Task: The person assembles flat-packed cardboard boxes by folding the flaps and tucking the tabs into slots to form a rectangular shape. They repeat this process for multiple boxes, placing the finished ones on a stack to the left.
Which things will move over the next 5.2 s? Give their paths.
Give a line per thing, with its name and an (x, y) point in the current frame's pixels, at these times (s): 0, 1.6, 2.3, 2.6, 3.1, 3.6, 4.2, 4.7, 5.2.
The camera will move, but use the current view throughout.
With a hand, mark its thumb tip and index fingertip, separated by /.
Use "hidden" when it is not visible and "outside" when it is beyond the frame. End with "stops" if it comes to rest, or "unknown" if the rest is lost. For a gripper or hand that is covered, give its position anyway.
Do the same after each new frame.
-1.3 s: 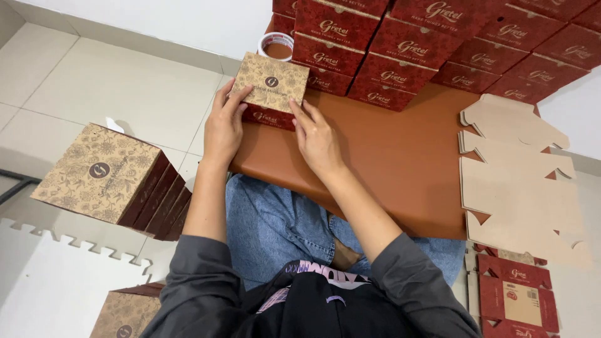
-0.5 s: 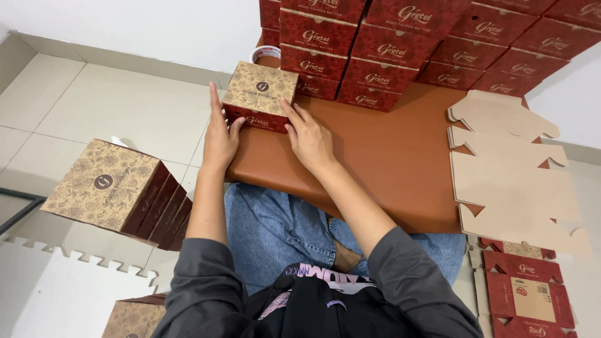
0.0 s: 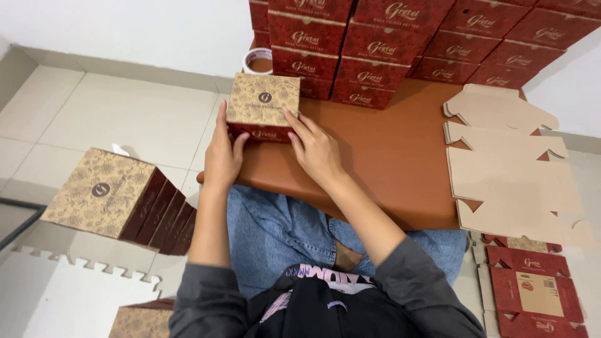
red and tan foldable cardboard box: (507, 164) (507, 164) (507, 164) (513, 161) (510, 162) (516, 144) (430, 172) (424, 170) (419, 165)
right hand: (292, 136)/(285, 115) (454, 49)/(483, 22) (465, 238)/(474, 213) (497, 232)/(493, 222) (503, 226)/(506, 227) (573, 212)/(576, 210) (384, 220)/(375, 216) (392, 219)/(400, 198) (436, 234)/(434, 207)

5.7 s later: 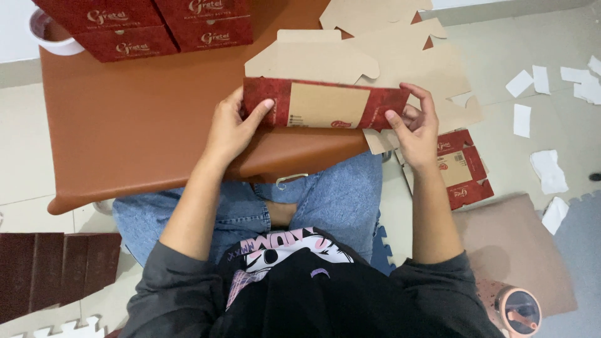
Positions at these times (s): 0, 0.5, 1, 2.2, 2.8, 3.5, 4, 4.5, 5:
red and tan foldable cardboard box: (324, 92) (316, 96) (316, 94) (282, 128) (276, 115) (283, 126) (283, 128) (277, 125) (244, 136)
left hand: (272, 102)/(267, 92) (273, 106)/(252, 76) (288, 115)/(281, 84) (243, 143)/(239, 136) (235, 127)/(224, 110) (257, 110)/(258, 66) (256, 117)/(247, 81) (255, 104)/(256, 79) (178, 136)/(175, 128)
right hand: (387, 111)/(403, 83) (366, 101)/(376, 78) (309, 121)/(305, 91) (334, 129)/(332, 122) (259, 143)/(270, 106) (294, 100)/(292, 70) (269, 114)/(256, 91) (308, 119)/(304, 95) (290, 170)/(277, 162)

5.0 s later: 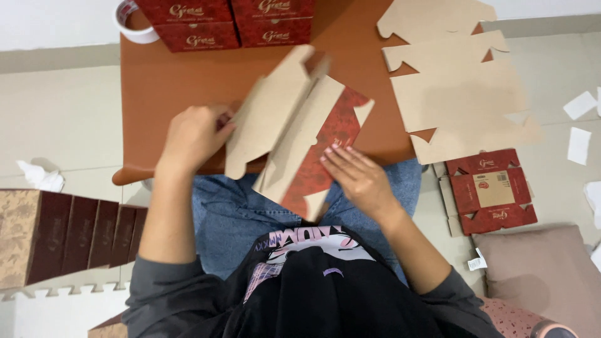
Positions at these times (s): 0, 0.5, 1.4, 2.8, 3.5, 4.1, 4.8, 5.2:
red and tan foldable cardboard box: (296, 133) (272, 120) (273, 115) (301, 112) (298, 112) (270, 116) (271, 115) (265, 108)
left hand: (232, 127)/(231, 119) (190, 153)/(188, 122) (178, 138)/(166, 122) (280, 91)/(264, 60) (294, 156)/(284, 110) (259, 152)/(236, 119) (338, 187)/(343, 145) (296, 142)/(298, 114)
right hand: (334, 171)/(322, 161) (356, 127)/(324, 118) (385, 129)/(368, 132) (317, 143)/(290, 125) (356, 201)/(346, 149) (361, 135)/(374, 104) (373, 150)/(366, 138) (354, 155)/(351, 140)

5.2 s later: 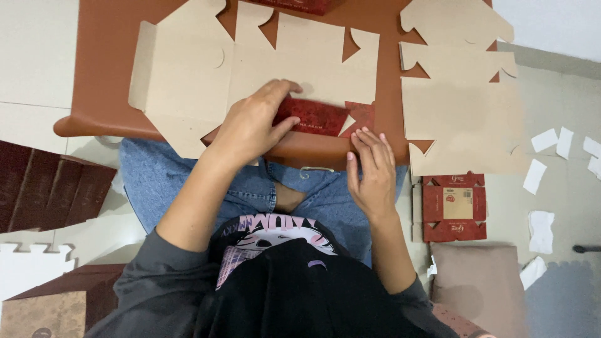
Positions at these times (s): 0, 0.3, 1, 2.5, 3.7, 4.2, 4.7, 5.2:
red and tan foldable cardboard box: (263, 80) (263, 80) (256, 80) (252, 80) (243, 82) (232, 80) (231, 84) (224, 86)
left hand: (292, 127)/(300, 95) (279, 118)/(283, 111) (230, 144)/(242, 118) (164, 97)/(169, 77) (320, 152)/(315, 105) (319, 154)/(320, 101) (318, 155)/(314, 97) (318, 154)/(312, 93)
right hand: (349, 152)/(350, 136) (330, 154)/(328, 129) (275, 147)/(269, 122) (177, 141)/(159, 110) (337, 122)/(356, 92) (357, 124)/(336, 116) (331, 99)/(334, 59) (324, 89)/(307, 93)

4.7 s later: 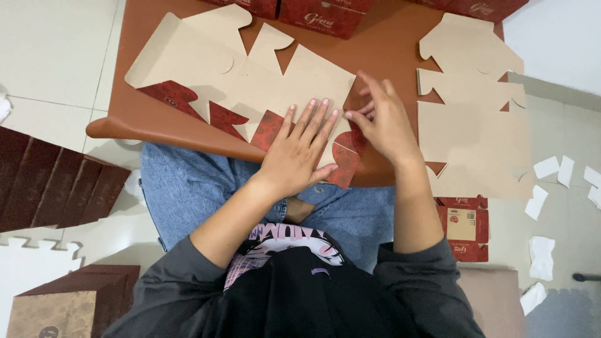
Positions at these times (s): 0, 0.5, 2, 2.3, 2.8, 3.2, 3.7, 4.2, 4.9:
red and tan foldable cardboard box: (258, 96) (254, 97) (249, 95) (253, 92) (245, 95) (246, 97) (261, 98) (265, 101) (258, 101)
left hand: (338, 168)/(338, 113) (338, 167)/(337, 109) (338, 166)/(326, 126) (339, 163)/(323, 119) (338, 164)/(325, 126) (333, 164)/(323, 121) (309, 149)/(312, 114) (303, 142)/(299, 139) (298, 145)/(302, 148)
right hand: (351, 115)/(357, 78) (350, 106)/(332, 108) (255, 84)/(241, 61) (247, 49)/(255, 25) (193, 60)/(190, 39) (177, 39)/(169, 12) (352, 187)/(365, 159) (337, 171)/(337, 168) (322, 167)/(315, 156)

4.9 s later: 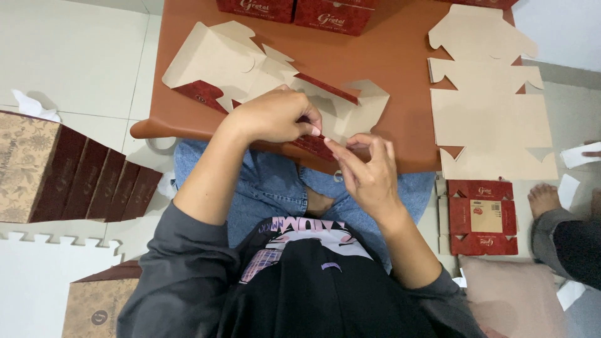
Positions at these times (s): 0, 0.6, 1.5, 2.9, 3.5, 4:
red and tan foldable cardboard box: (277, 94) (303, 105) (341, 88) (340, 87) (333, 86) (327, 83)
left hand: (315, 133)/(318, 137) (317, 164)/(322, 171) (291, 154)/(297, 123) (307, 134)/(310, 124) (306, 135)/(310, 126) (310, 136)/(314, 129)
right hand: (338, 152)/(331, 142) (389, 163)/(388, 145) (296, 152)/(290, 139) (365, 121)/(360, 98) (361, 120)/(367, 121) (336, 120)/(334, 128)

